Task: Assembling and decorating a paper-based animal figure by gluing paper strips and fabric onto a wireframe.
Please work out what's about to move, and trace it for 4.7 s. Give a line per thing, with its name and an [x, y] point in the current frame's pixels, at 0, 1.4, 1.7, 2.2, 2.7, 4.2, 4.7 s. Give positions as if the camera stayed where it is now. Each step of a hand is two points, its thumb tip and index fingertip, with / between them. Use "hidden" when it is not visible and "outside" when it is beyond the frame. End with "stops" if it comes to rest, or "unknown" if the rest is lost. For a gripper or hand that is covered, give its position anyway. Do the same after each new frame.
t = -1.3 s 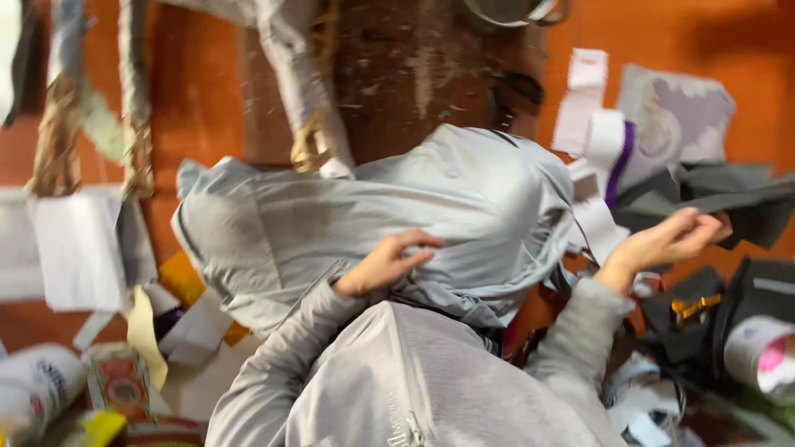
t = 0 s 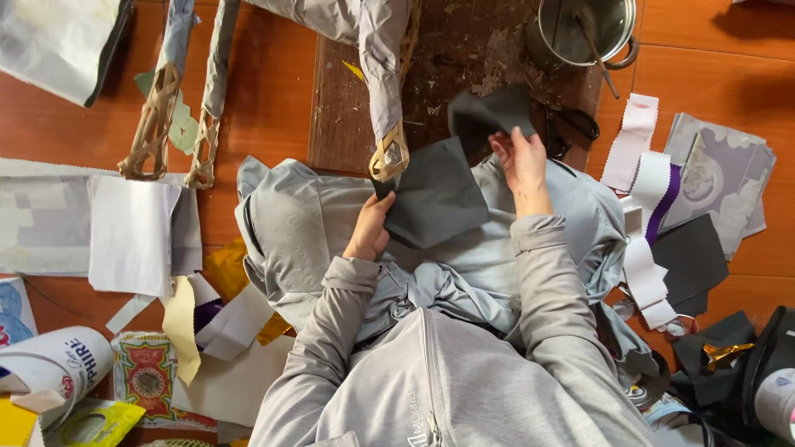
black paper sheet: [432, 195] [382, 173] [387, 169] [404, 162] [405, 175] [406, 175] [442, 166]
black paper sheet: [489, 114] [520, 102] stops
left hand: [392, 192]/[399, 187] [400, 179]/[397, 165] [401, 175]/[397, 162] [406, 147]/[391, 123] [421, 148]/[399, 110] [376, 121]/[412, 120] [378, 110]/[412, 128]
right hand: [514, 128]/[513, 127] [414, 160]/[419, 152] [415, 147]/[426, 144] [409, 127]/[422, 120] [416, 140]/[426, 130] [388, 117]/[436, 68] [486, 113]/[533, 75]

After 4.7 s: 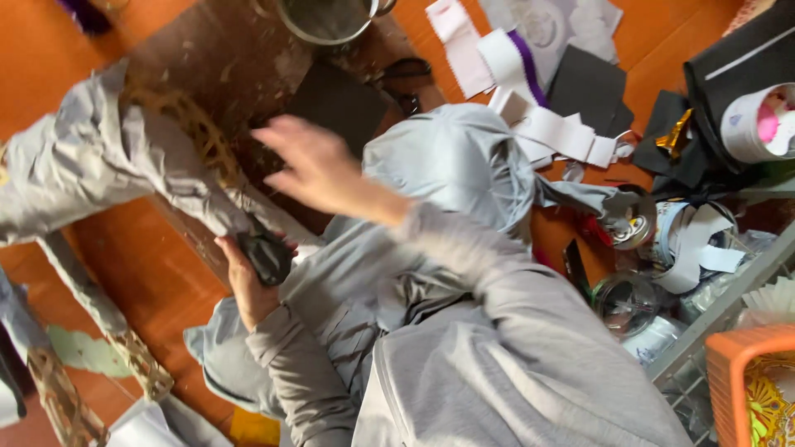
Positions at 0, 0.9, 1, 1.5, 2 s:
black paper sheet: [266, 256] [275, 208] stops
white paper strip with zigzag edges: [550, 129] [538, 123] [544, 130] [526, 141] [512, 146]
left hand: [217, 241]/[262, 223] [147, 261]/[126, 257] [169, 248]/[160, 243] [229, 231]/[234, 222] [224, 234]/[228, 226]
right hand: [276, 178]/[268, 129] [541, 119]/[547, 114] [551, 122]/[555, 117] [532, 147]/[530, 144] [542, 176]/[560, 174]

